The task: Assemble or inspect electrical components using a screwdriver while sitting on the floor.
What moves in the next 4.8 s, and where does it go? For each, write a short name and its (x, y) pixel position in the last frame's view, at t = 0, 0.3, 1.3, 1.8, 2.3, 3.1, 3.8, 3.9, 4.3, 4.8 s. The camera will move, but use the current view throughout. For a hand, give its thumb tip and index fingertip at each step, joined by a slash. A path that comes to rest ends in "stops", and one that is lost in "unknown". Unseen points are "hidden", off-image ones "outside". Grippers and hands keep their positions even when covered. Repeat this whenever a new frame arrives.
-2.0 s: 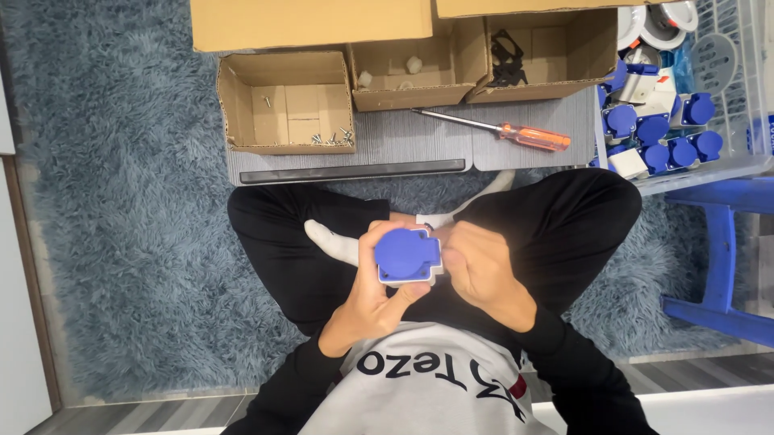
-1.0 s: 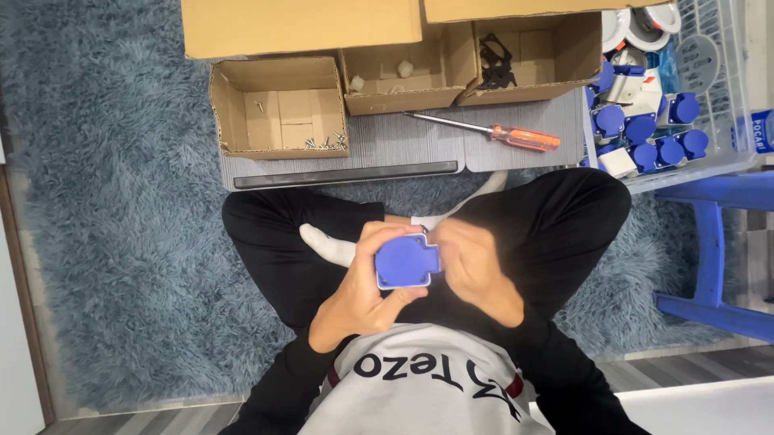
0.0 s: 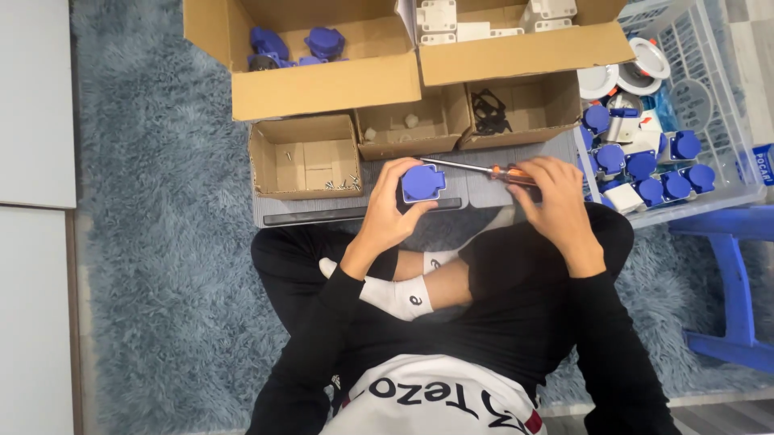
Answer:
blue-capped white socket: (422, 184) (419, 181) (441, 173) (424, 180) stops
orange-handled screwdriver: (493, 172) (496, 173) (297, 156) (400, 180) (494, 212) (509, 221) (514, 195) (515, 180) (503, 145) (487, 131)
small silver screw: hidden hidden (258, 158) (301, 171) (367, 207) (403, 226) (435, 227) (442, 211) (443, 189) (446, 173)
left hand: (438, 203)/(418, 163) (433, 199)/(414, 160) (424, 203)/(412, 164) (396, 213)/(384, 187) (373, 225)/(367, 196) (396, 231)/(405, 221) (433, 232)/(432, 210) (417, 219)/(435, 197) (426, 199)/(439, 169) (440, 201)/(429, 159)
right hand: (511, 190)/(518, 164) (520, 189)/(530, 173) (337, 161)/(335, 147) (467, 181)/(487, 165) (578, 212)/(595, 196) (574, 221)/(618, 192) (541, 187)/(597, 130) (537, 168)/(588, 114) (512, 134)/(550, 72) (492, 122)/(519, 58)

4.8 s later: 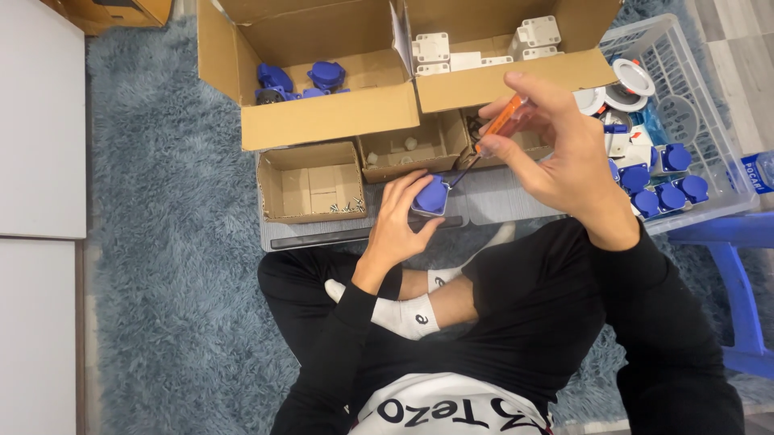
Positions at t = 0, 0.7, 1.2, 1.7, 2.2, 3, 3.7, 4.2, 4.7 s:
orange-handled screwdriver: (484, 147) (472, 144) (469, 138) (465, 138) (468, 143) (470, 141) (460, 136) (469, 145) (479, 144)
right hand: (488, 139)/(510, 81) (472, 143)/(472, 71) (453, 135)/(469, 75) (457, 136)/(461, 72) (462, 144)/(456, 85) (440, 137)/(461, 90) (443, 140)/(443, 89) (464, 152)/(449, 88) (463, 148)/(460, 87)

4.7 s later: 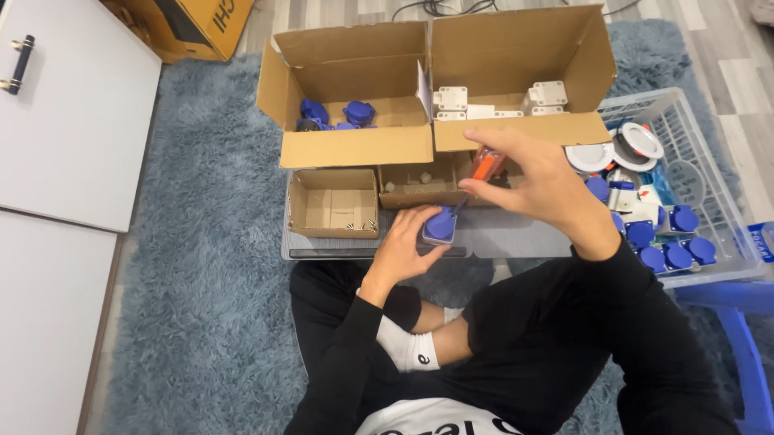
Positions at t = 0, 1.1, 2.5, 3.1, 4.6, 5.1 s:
blue-capped white socket: (439, 226) (439, 218) (440, 220) (442, 221) (455, 219) (440, 222)
orange-handled screwdriver: (476, 180) (464, 168) (464, 169) (468, 175) (398, 205) (483, 218)
left hand: (447, 249)/(441, 207) (444, 237)/(438, 203) (446, 239)/(440, 205) (450, 242)/(440, 209) (459, 247)/(461, 217) (408, 272)/(394, 247)
right hand: (464, 183)/(463, 132) (449, 185)/(466, 131) (454, 175)/(469, 127) (482, 184)/(488, 134) (430, 213)/(441, 199) (550, 221)/(561, 193)

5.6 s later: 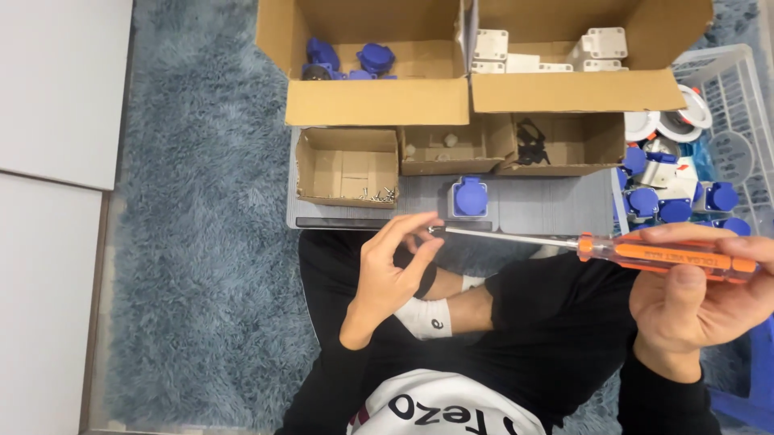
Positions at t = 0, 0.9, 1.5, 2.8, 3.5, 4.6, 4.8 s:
orange-handled screwdriver: (589, 247) (614, 202) (588, 158) (549, 141) (548, 144) (548, 140) (541, 146)
small silver screw: (433, 230) (490, 212) (507, 188) (506, 174) (505, 180) hidden hidden
left hand: (439, 240)/(436, 217) (468, 220)/(483, 202) (478, 211)/(477, 173) (494, 220)/(473, 177) stops
right hand: (693, 265)/(729, 246) (679, 203)/(751, 153) (624, 149)/(668, 102) (571, 141)/(572, 69) (524, 159)/(569, 89) (569, 141)/(562, 80) (549, 157)/(554, 90)

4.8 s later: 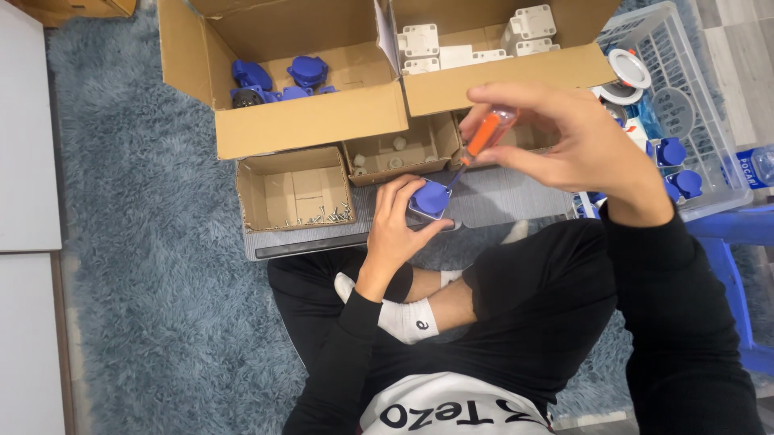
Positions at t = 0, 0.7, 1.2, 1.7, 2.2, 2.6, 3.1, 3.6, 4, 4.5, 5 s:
blue-capped white socket: (431, 199) (430, 200) (430, 200) (430, 201) (431, 201) (431, 201) (432, 201) (431, 202) (429, 202) (433, 202) (452, 188)
orange-handled screwdriver: (472, 153) (474, 154) (476, 154) (472, 155) (473, 155) (475, 157) (480, 159) (476, 159) (476, 163) (404, 185) (339, 199)
left hand: (452, 223)/(422, 182) (452, 223)/(423, 182) (452, 223)/(423, 183) (452, 224)/(423, 182) (452, 223)/(423, 183) (452, 223)/(423, 184) (452, 224)/(424, 184) (453, 224)/(423, 184) (449, 221)/(421, 185) (450, 222)/(425, 184) (437, 219)/(408, 190)
right hand: (483, 162)/(471, 97) (491, 158)/(471, 89) (450, 166)/(476, 105) (476, 162)/(469, 96) (486, 158)/(465, 89) (472, 165)/(471, 104) (489, 160)/(476, 94) (464, 169)/(472, 112) (458, 152)/(482, 117) (436, 194)/(458, 174) (351, 201)/(365, 182)

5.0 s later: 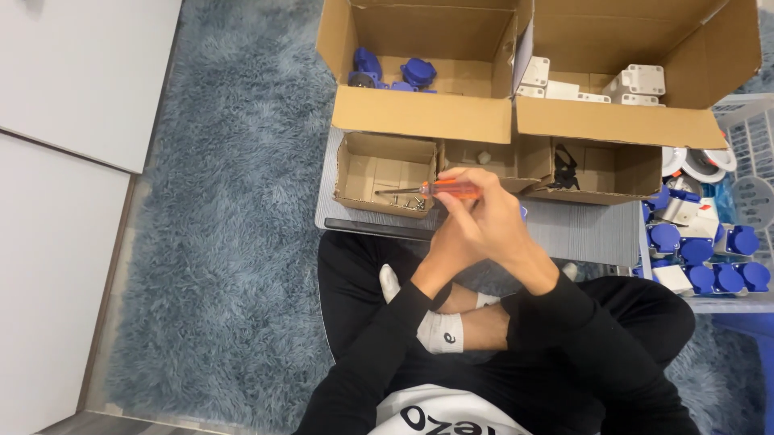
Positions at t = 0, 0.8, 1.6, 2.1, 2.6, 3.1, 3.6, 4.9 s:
blue-capped white socket: (522, 211) (495, 213) (503, 217) (503, 217) (503, 217) (515, 218) stops
orange-handled screwdriver: (428, 190) (440, 195) (575, 214) (596, 235) (616, 254) (655, 242) (652, 205) (595, 177)
small silver screw: hidden hidden (435, 188) (457, 213) (484, 234) (547, 255) (561, 224) hidden
left hand: (497, 238)/(478, 203) (500, 238)/(488, 203) (446, 229)/(428, 204) (456, 216)/(459, 207) (466, 229)/(480, 225) (487, 242)/(521, 225) (516, 234)/(520, 203) (518, 237)/(515, 195)
right hand: (438, 195)/(458, 180) (454, 196)/(477, 180) (645, 224)/(682, 221) (670, 248)/(713, 243) (686, 275)/(741, 262) (699, 240)/(772, 212) (678, 197)/(743, 165) (574, 164)/(643, 115)

